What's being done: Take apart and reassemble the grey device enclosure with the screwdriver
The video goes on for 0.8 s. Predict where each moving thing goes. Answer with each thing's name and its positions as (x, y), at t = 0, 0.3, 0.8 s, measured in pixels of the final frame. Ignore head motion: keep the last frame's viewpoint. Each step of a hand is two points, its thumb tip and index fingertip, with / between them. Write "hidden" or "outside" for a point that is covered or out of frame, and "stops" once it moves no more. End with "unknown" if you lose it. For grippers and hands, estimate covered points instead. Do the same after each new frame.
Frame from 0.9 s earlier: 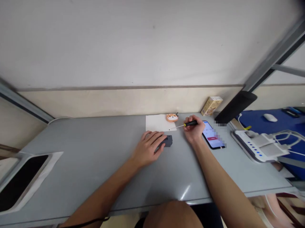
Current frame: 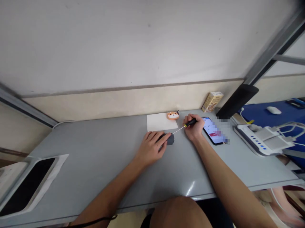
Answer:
left hand: (165, 142)/(171, 135) (165, 143)/(173, 135) (155, 138)/(161, 133)

